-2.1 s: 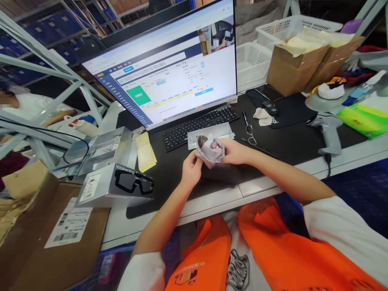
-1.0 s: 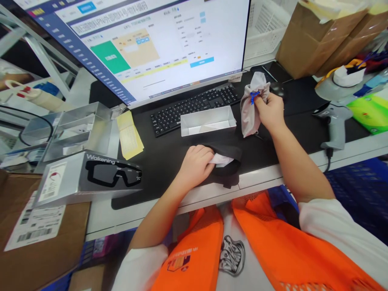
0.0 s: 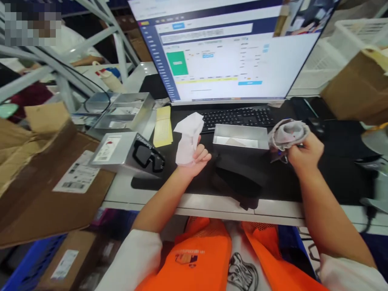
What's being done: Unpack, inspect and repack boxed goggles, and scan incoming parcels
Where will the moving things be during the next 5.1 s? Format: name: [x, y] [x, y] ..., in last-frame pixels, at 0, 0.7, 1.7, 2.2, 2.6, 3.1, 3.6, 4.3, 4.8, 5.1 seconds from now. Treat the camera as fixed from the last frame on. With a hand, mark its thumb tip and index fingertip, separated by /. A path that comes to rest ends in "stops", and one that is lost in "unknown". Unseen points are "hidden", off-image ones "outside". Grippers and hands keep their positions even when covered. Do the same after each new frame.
grey drawstring pouch: [284, 141] [279, 140] [286, 145] [308, 137] [335, 139] [314, 152] [309, 154] stops
white tissue paper: [188, 137] [202, 144] [196, 142] [211, 169] [224, 182] [225, 176] [219, 165] [222, 163] [222, 160] [217, 156]
small wire lens insert frame: [286, 151] [286, 151] [286, 151] [286, 151] [286, 151] [286, 151] [278, 159] [239, 181] [238, 179] [236, 179]
left hand: [192, 136]/[201, 142] [206, 144]/[202, 137] [192, 132]/[192, 132] [216, 168]/[216, 165] [225, 190]/[222, 187] [227, 180]/[216, 183] [218, 162]/[222, 153] [226, 177]/[228, 170] [228, 176]/[231, 162] [221, 168]/[227, 160]
right hand: [287, 142]/[285, 141] [286, 139]/[290, 145] [289, 131]/[290, 133] [317, 125]/[311, 123] [347, 127]/[333, 127] [318, 134]/[316, 130] [285, 142]/[284, 138] [253, 175]/[248, 175] [249, 180]/[244, 180] [237, 142]/[234, 138]

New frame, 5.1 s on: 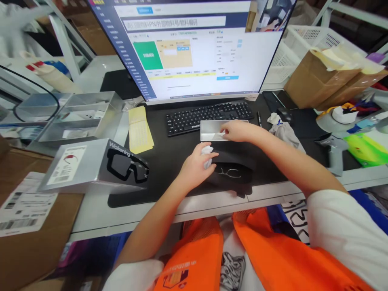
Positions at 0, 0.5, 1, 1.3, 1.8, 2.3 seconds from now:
black glasses case: [233, 171] [232, 171] [232, 170] [229, 168] [228, 163] [231, 170]
white tissue paper: [207, 154] [207, 152] [207, 152] [206, 153] [205, 152] [214, 147]
flat cloth packet: [217, 137] [220, 137] [237, 152] [234, 168] [229, 170] [229, 170]
left hand: [213, 164]/[217, 156] [214, 164]/[217, 153] [214, 163]/[217, 152] [213, 161]/[216, 150] [213, 160]/[216, 150] [217, 150]/[219, 130]
right hand: [224, 137]/[220, 133] [225, 143]/[227, 143] [233, 153]/[247, 154] [234, 169]/[242, 174] [243, 164]/[231, 154] [256, 176]/[252, 149]

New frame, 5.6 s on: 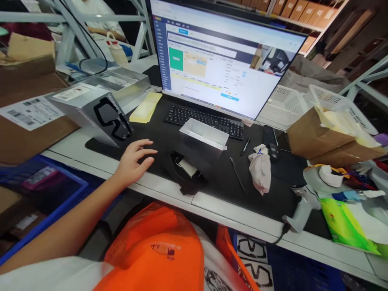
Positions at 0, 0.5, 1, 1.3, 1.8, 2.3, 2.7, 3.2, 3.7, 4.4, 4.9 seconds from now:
grey drawstring pouch: [260, 171] [260, 171] [260, 171] [260, 171] [252, 164] [257, 173] [256, 164] [204, 150] [201, 154] [225, 152] [212, 131]
black glasses case: [187, 168] [187, 168] [204, 115] [206, 128] [207, 126] [210, 127] [183, 115] stops
white protective bag: hidden hidden hidden hidden hidden hidden hidden [206, 142] [227, 141] [259, 138] [266, 155]
left hand: [152, 158]/[155, 154] [171, 168]/[166, 169] [194, 127]/[186, 121] [197, 136]/[197, 128] [197, 136]/[192, 131] [197, 137]/[200, 129] [198, 131]/[207, 117] [202, 164]/[215, 134] [199, 165]/[215, 130] [205, 150]/[214, 145] [205, 115]/[209, 118]

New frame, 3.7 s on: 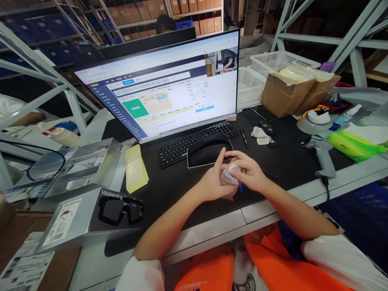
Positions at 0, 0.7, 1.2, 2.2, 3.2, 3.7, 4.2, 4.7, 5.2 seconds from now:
grey drawstring pouch: [229, 176] [247, 160] [216, 148] [230, 154] stops
white protective bag: [244, 151] [266, 132] [269, 135] [238, 142] [209, 134] [209, 134] [206, 134] [213, 136] [209, 148]
red-framed goggles: hidden hidden [271, 134] [240, 142] [208, 134] [209, 134] [206, 135] [213, 136] [242, 111]
left hand: [234, 186]/[223, 148] [230, 171]/[231, 160] [202, 139]/[205, 138] [232, 168]/[219, 141] [198, 148]/[195, 141] [195, 146]/[193, 135] [182, 142]/[185, 132] [195, 149]/[193, 134] [189, 151]/[194, 148]
right hand: [230, 172]/[225, 169] [272, 124]/[265, 130] [295, 125]/[291, 122] [260, 117]/[253, 120] [227, 123]/[225, 125] [222, 131]/[219, 128] [220, 130]/[222, 136] [223, 126]/[221, 128] [258, 99]/[257, 101]

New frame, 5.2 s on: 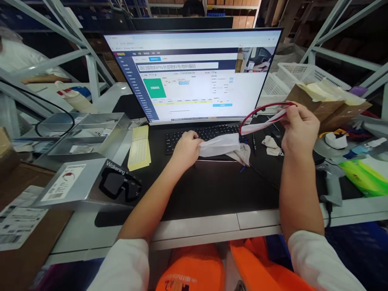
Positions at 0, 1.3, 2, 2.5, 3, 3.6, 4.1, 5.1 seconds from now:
white protective bag: [219, 145] [229, 152] stops
red-framed goggles: [265, 116] [219, 139] [165, 111] [150, 105] [163, 109] [185, 126] [212, 147] hidden
narrow white temple sleeve: [262, 124] [221, 158] [303, 97] [203, 147] [207, 154] hidden hidden hidden
left hand: [199, 144]/[204, 141] [209, 139]/[214, 140] [152, 113]/[164, 117] [137, 114]/[150, 108] [151, 116]/[162, 111] [167, 113]/[182, 121] [205, 131]/[212, 149] unknown
right hand: [287, 107]/[284, 109] [235, 134]/[238, 140] [320, 103]/[320, 108] [213, 164]/[213, 166] [203, 158]/[210, 164] [233, 138]/[229, 131] [241, 134]/[235, 134] [267, 131]/[270, 135]

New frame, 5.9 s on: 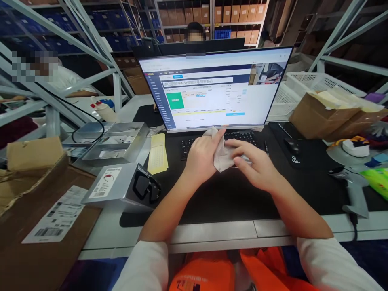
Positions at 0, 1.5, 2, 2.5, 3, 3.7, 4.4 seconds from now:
red-framed goggles: [216, 139] [224, 160] [239, 153] [239, 152] [232, 154] [231, 155] [228, 141]
beige cleaning cloth: [222, 153] [237, 164] [244, 166] [247, 167] [257, 161] [252, 159] [235, 155]
left hand: [227, 152]/[227, 129] [230, 157]/[234, 149] [241, 163]/[245, 154] [235, 160]/[244, 153] [221, 153]/[227, 140] [223, 153]/[228, 143] [217, 149]/[218, 139]
right hand: [232, 161]/[230, 160] [238, 159]/[239, 161] [243, 162]/[238, 161] [243, 163]/[239, 163] [259, 159]/[248, 161] [254, 153]/[242, 152] [224, 157]/[218, 149]

